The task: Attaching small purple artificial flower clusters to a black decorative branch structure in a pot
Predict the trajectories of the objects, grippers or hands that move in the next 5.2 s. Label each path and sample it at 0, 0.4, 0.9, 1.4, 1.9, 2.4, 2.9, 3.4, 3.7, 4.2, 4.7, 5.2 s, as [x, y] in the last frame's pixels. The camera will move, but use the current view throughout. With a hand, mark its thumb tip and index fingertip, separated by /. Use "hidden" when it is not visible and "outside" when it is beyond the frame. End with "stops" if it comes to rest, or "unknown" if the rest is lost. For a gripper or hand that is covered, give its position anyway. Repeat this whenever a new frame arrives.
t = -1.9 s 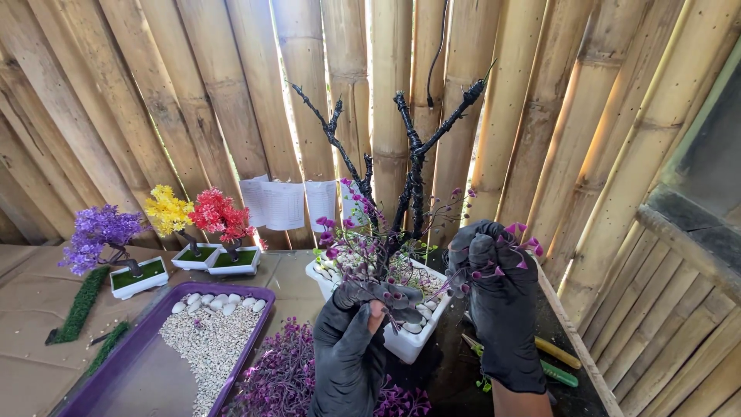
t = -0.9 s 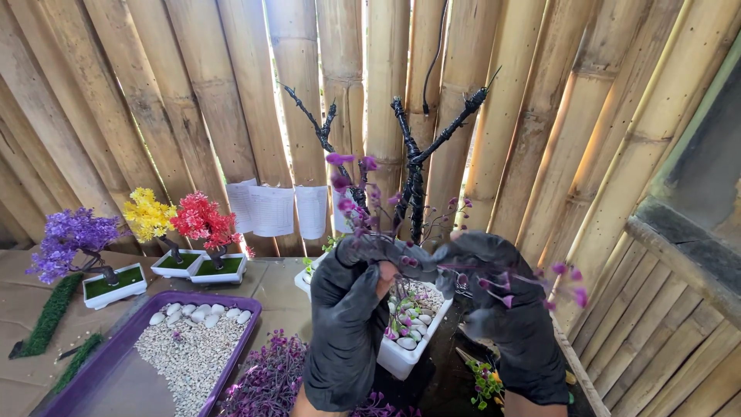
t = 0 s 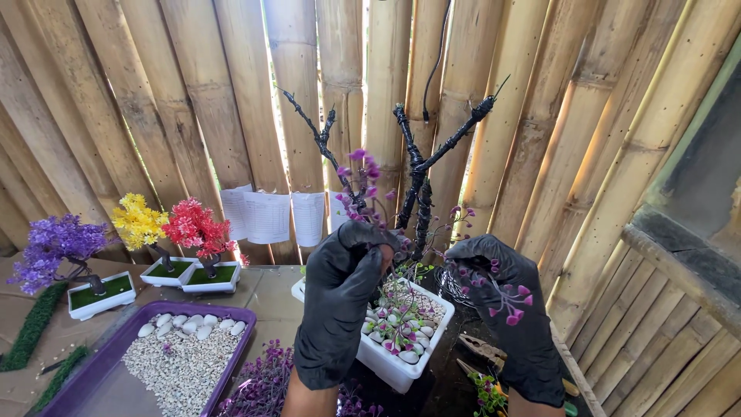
purple artificial flower sprig bunch: [366, 199] [385, 190] [406, 201] [410, 202] [412, 203] [415, 204] [413, 203] [416, 203] [417, 204] [422, 202] stops
purple artificial flower sprig: [496, 290] [492, 287] [492, 288] [487, 292] [483, 293] [479, 294] [469, 298] [467, 299] [462, 303] [471, 300] [461, 290] [454, 292]
left hand: [380, 248]/[384, 243] [380, 248]/[386, 237] [392, 256]/[401, 246] [398, 255]/[405, 250] [398, 256]/[407, 250] [401, 257]/[410, 250] [401, 255]/[411, 249] [402, 255]/[414, 251] [407, 257]/[418, 251] stops
right hand: [458, 271]/[451, 256] [455, 262]/[446, 254] [453, 262]/[447, 254] [451, 265]/[445, 254] [451, 265]/[444, 252] [449, 262]/[444, 249] [447, 263]/[441, 248] [448, 261]/[442, 248] [445, 255]/[441, 242] [435, 262]/[439, 246] [495, 273]/[465, 251] [446, 264]/[437, 249]

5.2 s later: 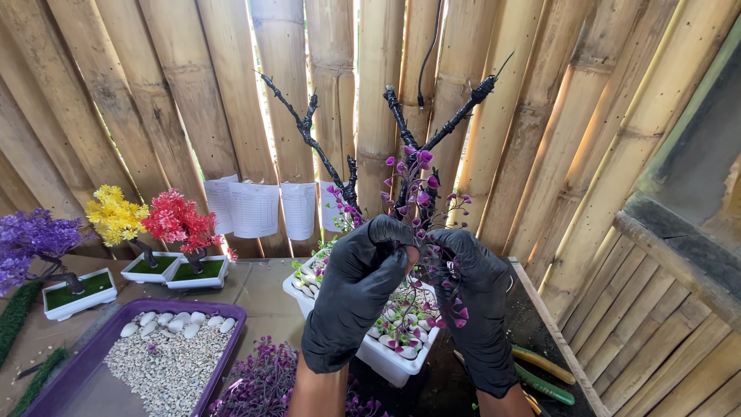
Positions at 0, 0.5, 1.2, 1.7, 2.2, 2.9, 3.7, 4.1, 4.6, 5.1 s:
purple artificial flower sprig bunch: [415, 195] [423, 196] [402, 202] [445, 250] [330, 186] [317, 184] [337, 213] [352, 217] stops
purple artificial flower sprig: [447, 287] [451, 288] [462, 309] [502, 281] [514, 251] [466, 244] [467, 250] [455, 259] stops
left hand: [403, 251]/[414, 246] [407, 255]/[419, 248] [400, 256]/[404, 259] [447, 295]/[450, 287] [365, 234]/[345, 225] [344, 198]/[336, 201] [374, 216]/[373, 220] [388, 221]/[383, 226] stops
right hand: [439, 259]/[429, 242] [436, 257]/[430, 243] [506, 239]/[503, 228] [458, 292]/[467, 274] [516, 233]/[512, 228] [462, 236]/[463, 216] [450, 241]/[459, 221] [447, 245]/[449, 233] [438, 244]/[440, 238] [442, 246]/[445, 241]

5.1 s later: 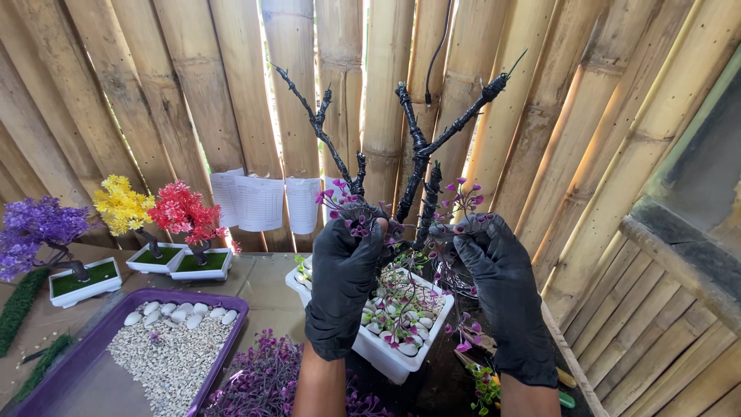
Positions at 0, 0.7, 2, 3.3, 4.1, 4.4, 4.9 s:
purple artificial flower sprig bunch: [351, 211] [349, 209] [357, 241] [347, 240] [354, 237] stops
left hand: [390, 216]/[385, 219] [386, 215]/[381, 218] [398, 238]/[401, 230] [403, 231]/[394, 223] [408, 225]/[391, 210] [405, 225]/[394, 212] [406, 226]/[398, 214]

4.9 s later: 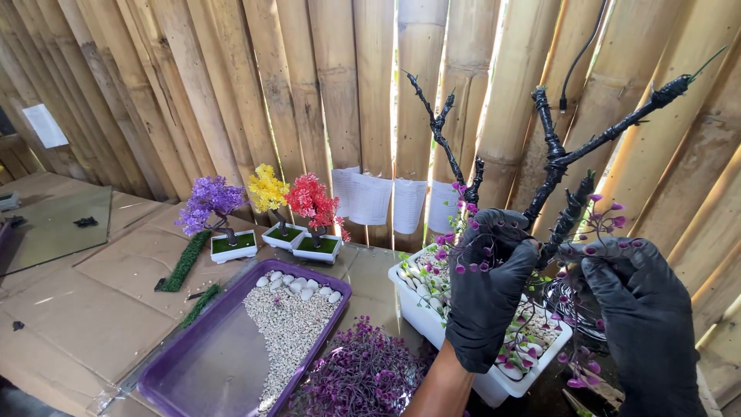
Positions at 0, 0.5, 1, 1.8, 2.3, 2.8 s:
purple artificial flower sprig bunch: [475, 246] [472, 241] [478, 226] [480, 214] hidden hidden
purple artificial flower sprig: [581, 278] [575, 275] [577, 279] [565, 263] [556, 267] [553, 264]
left hand: [530, 240]/[523, 226] [534, 242]/[527, 226] [546, 231]/[532, 215] [540, 230]/[537, 241] [528, 217]/[511, 229] [527, 213]/[519, 223]
right hand: [587, 261]/[591, 255] [583, 262]/[586, 251] [569, 250]/[570, 245] [572, 239]/[572, 229] [569, 238]/[609, 258] [562, 230]/[595, 244]

